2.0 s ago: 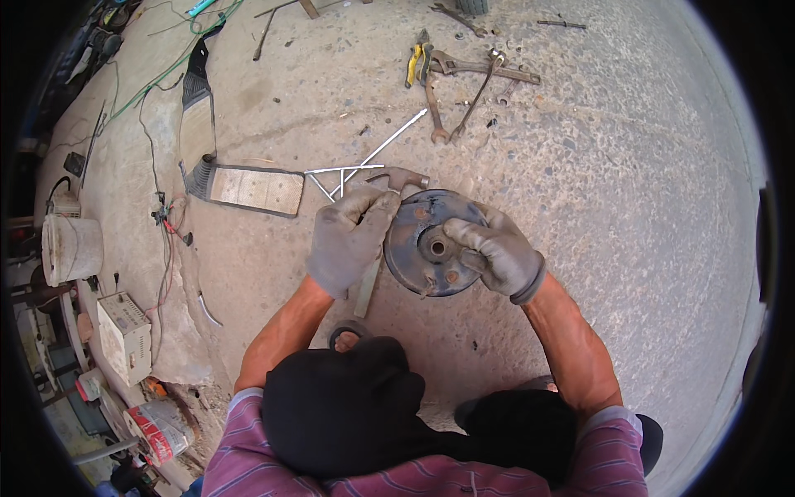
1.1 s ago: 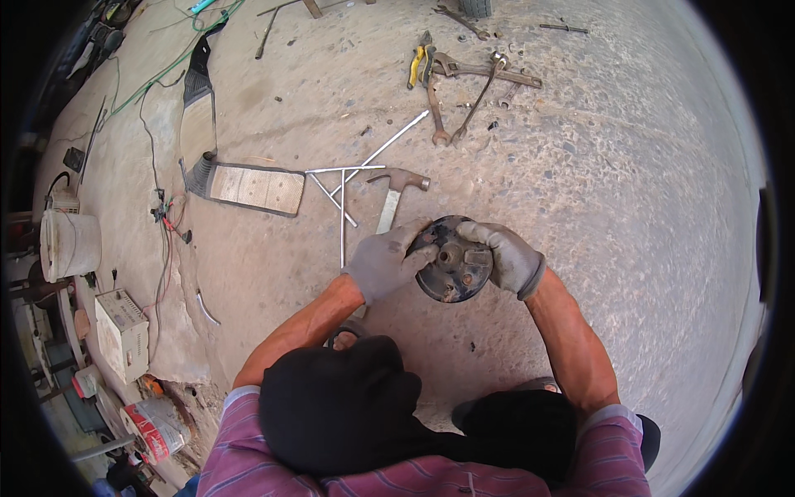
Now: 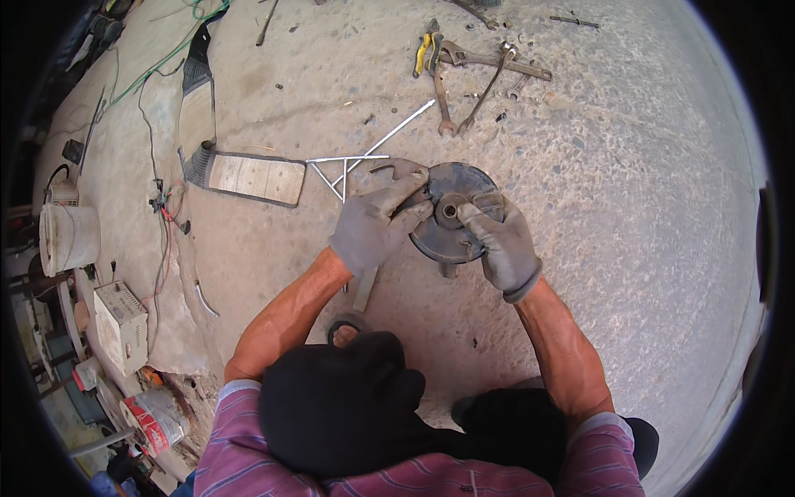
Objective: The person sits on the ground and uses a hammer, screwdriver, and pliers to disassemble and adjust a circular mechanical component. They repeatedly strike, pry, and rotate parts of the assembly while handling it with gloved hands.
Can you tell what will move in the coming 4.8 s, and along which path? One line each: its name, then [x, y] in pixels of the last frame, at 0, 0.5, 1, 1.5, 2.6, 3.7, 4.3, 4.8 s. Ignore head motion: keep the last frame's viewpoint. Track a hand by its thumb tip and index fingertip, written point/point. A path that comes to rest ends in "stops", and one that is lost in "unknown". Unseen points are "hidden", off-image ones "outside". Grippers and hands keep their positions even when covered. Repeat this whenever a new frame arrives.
round dark metal drum brake plate: [453, 212] [458, 202] [481, 217] [490, 221] [479, 216] [481, 231] [493, 223] [498, 219]
small black brake lever arm: [415, 199] [415, 193] [431, 207] [433, 206] [418, 199] [441, 190] [431, 190] [432, 187]
left hand: [419, 211]/[419, 178] [424, 203]/[420, 168] [442, 220]/[437, 180] [445, 213]/[451, 171] [437, 213]/[433, 171] [452, 205]/[444, 160] [440, 212]/[437, 158] [439, 209]/[442, 158]
right hand: [464, 207]/[459, 199] [474, 187]/[464, 176] [541, 182]/[472, 176] [557, 185]/[483, 171] [545, 208]/[477, 178] [497, 312]/[501, 161] [561, 245]/[492, 178] [592, 187]/[494, 159]

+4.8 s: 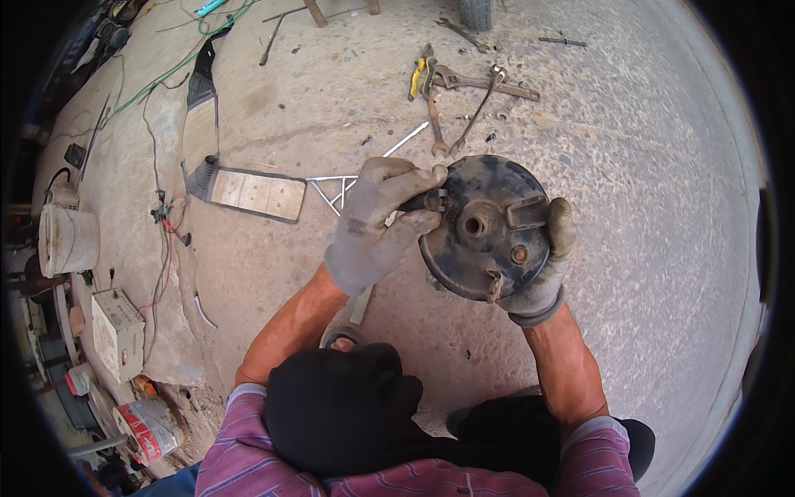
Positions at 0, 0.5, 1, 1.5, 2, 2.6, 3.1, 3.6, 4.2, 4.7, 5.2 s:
round dark metal drum brake plate: [484, 229] [495, 228] [481, 234] [478, 231] [470, 236] [490, 264] [463, 245] [481, 264] [483, 258] [558, 244] [578, 244]
small black brake lever arm: [425, 201] [427, 207] [420, 204] [419, 221] [424, 209] [437, 273] [421, 218] [420, 268] [421, 257] [478, 228] [515, 198]
left hand: [431, 221]/[434, 175] [436, 228]/[439, 181] [425, 209]/[418, 177] [426, 237]/[426, 197] [430, 214]/[430, 208] [428, 286]/[454, 249] [432, 234]/[428, 217] [429, 284]/[430, 246] [430, 276]/[428, 251] [489, 247]/[475, 232] [521, 207]/[508, 251]
right hand: [569, 196]/[481, 176] [583, 184]/[491, 163] [519, 282]/[480, 178] [539, 188]/[467, 191] [480, 246]/[474, 174] [521, 190]/[461, 214] [473, 243]/[464, 180] [514, 201]/[455, 224] [521, 211]/[463, 221] [619, 184]/[534, 188] [591, 337]/[568, 154]

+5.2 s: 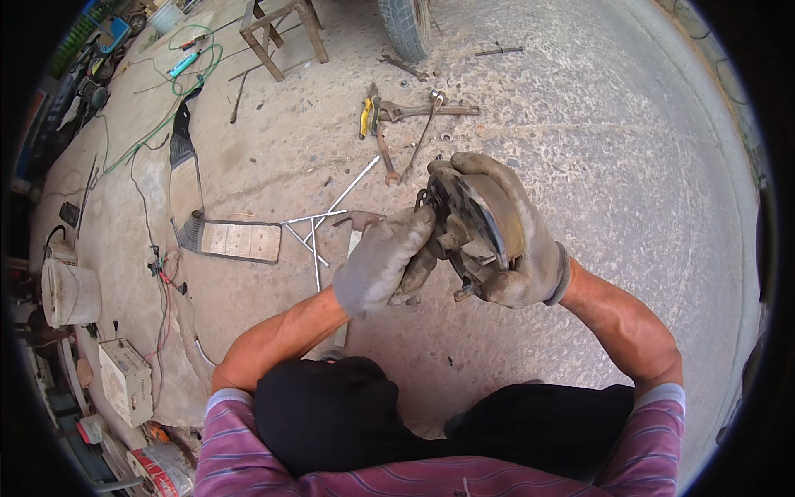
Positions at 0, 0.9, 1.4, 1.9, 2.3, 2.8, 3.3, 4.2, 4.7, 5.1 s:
round dark metal drum brake plate: [475, 229] [465, 229] [454, 232] [447, 248] [452, 250] [452, 245] [453, 261] [444, 251] [436, 256] [449, 261]
small black brake lever arm: [425, 205] [415, 213] [408, 207] [414, 220] [409, 229] [411, 249] [412, 237] [407, 233] [403, 239] [409, 239]
left hand: [427, 211]/[433, 251] [408, 232]/[412, 182] [405, 228]/[401, 183] [405, 238]/[406, 201] [414, 246]/[411, 217] [416, 242]/[432, 254] [414, 254]/[412, 221] [415, 253]/[411, 236] [416, 246]/[422, 250] [421, 253]/[417, 231]
right hand: [496, 303]/[465, 156] [516, 250]/[460, 152] [485, 307]/[450, 145] [456, 240]/[436, 192] [448, 297]/[436, 192] [461, 298]/[435, 191] [461, 278]/[436, 200] [435, 263]/[432, 205] [433, 293]/[438, 196] [445, 263]/[434, 215]

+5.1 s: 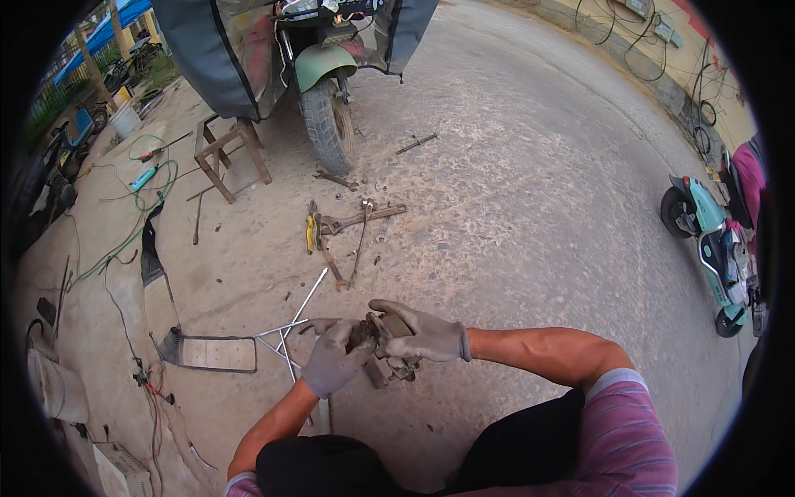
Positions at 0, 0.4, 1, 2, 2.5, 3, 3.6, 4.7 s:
round dark metal drum brake plate: [393, 344] [399, 348] [398, 348] [411, 368] [411, 374] [407, 366] [399, 357] [408, 327]
small black brake lever arm: [359, 334] [367, 335] [371, 339] [383, 364] hidden hidden [366, 347] [333, 360]
left hand: [371, 343]/[364, 327] [378, 339]/[369, 339] [373, 349]/[367, 326] [371, 374]/[377, 355] [365, 378]/[366, 366] [372, 336]/[370, 330] [365, 329]/[359, 329] [328, 346]/[335, 364]
right hand: [387, 346]/[375, 311] [398, 344]/[382, 307] [400, 331]/[379, 314] [405, 356]/[387, 335] [405, 325]/[383, 355] [407, 324]/[382, 344] [394, 323]/[374, 339] [417, 274]/[385, 304]

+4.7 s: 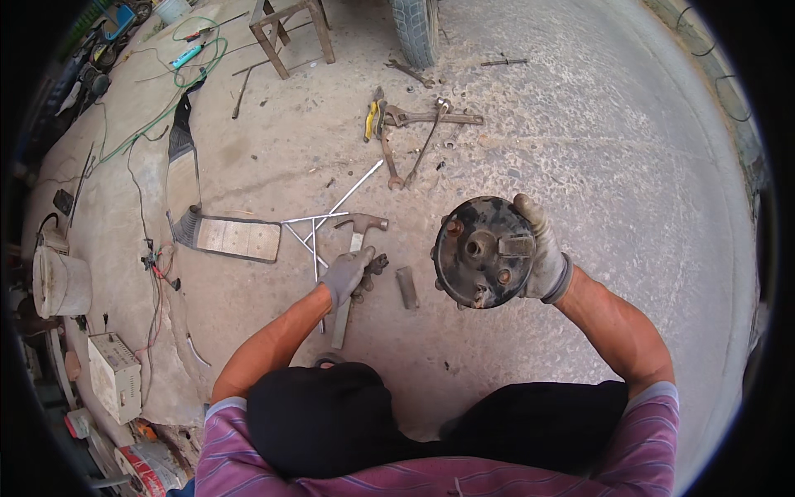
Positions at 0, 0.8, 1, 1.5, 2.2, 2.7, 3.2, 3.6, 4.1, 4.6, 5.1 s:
round dark metal drum brake plate: [484, 252] [468, 276] [457, 269] [452, 270] [464, 266] [498, 245] [468, 258] [450, 267] [433, 271] stops
small black brake lever arm: [375, 265] [378, 282] [379, 286] [381, 296] stops
claw hammer with pale handle: [347, 283] [347, 283] [347, 283] [347, 283] [347, 283] [347, 283] [347, 283] [347, 283] [348, 270] [337, 287] [378, 277]
short grey metal pipe: [407, 288] [407, 288] [407, 288] [407, 288] [415, 287] [427, 247] [411, 258] [401, 265] hidden hidden hidden
left hand: [374, 247]/[375, 269] [440, 255]/[428, 252] [429, 258]/[419, 259] [383, 279]/[373, 274] [407, 294]/[422, 284] [439, 269]/[438, 234] [431, 267]/[433, 241] [421, 276]/[423, 254] [368, 258]/[352, 245] [345, 273]/[346, 267] [356, 296]/[365, 261]
right hand: [514, 194]/[465, 217] [483, 242]/[444, 239] [467, 251]/[442, 242] [470, 242]/[447, 249] [488, 246]/[469, 246] [514, 222]/[466, 229] [490, 233]/[454, 241] [464, 253]/[449, 252] [448, 255]/[438, 252] [439, 254]/[427, 256] [438, 256]/[426, 258]

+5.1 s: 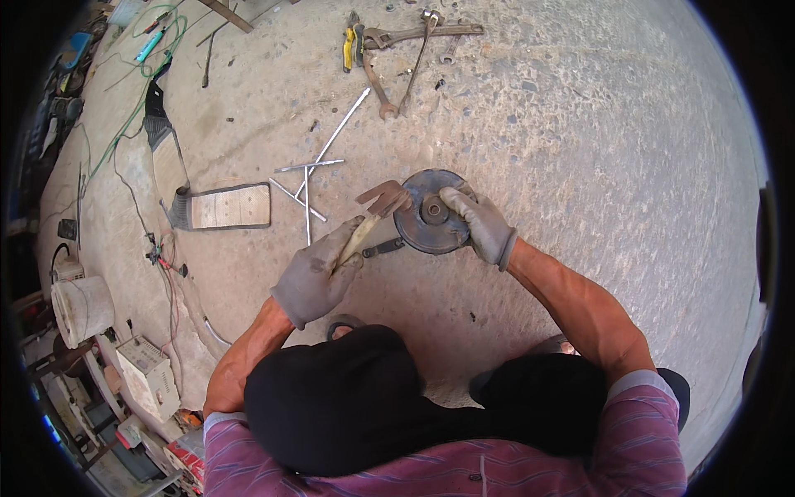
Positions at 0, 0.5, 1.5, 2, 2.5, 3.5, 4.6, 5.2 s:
round dark metal drum brake plate: [434, 211] [437, 210] [410, 225] [386, 245] [369, 215] [355, 209] hidden hidden
claw hammer with pale handle: [352, 245] [329, 248] [284, 299] [284, 299] [284, 299] [284, 299] [284, 299] hidden
left hand: [348, 258]/[351, 214] [342, 257]/[339, 220] [367, 241]/[368, 196] [355, 246]/[349, 194] [337, 235]/[327, 194] [330, 232]/[328, 229] unknown
right hand: [443, 191]/[429, 194] [448, 189]/[433, 192] [413, 263]/[413, 213] [397, 277]/[397, 242] [394, 248]/[379, 175] [349, 219]/[358, 182] unknown

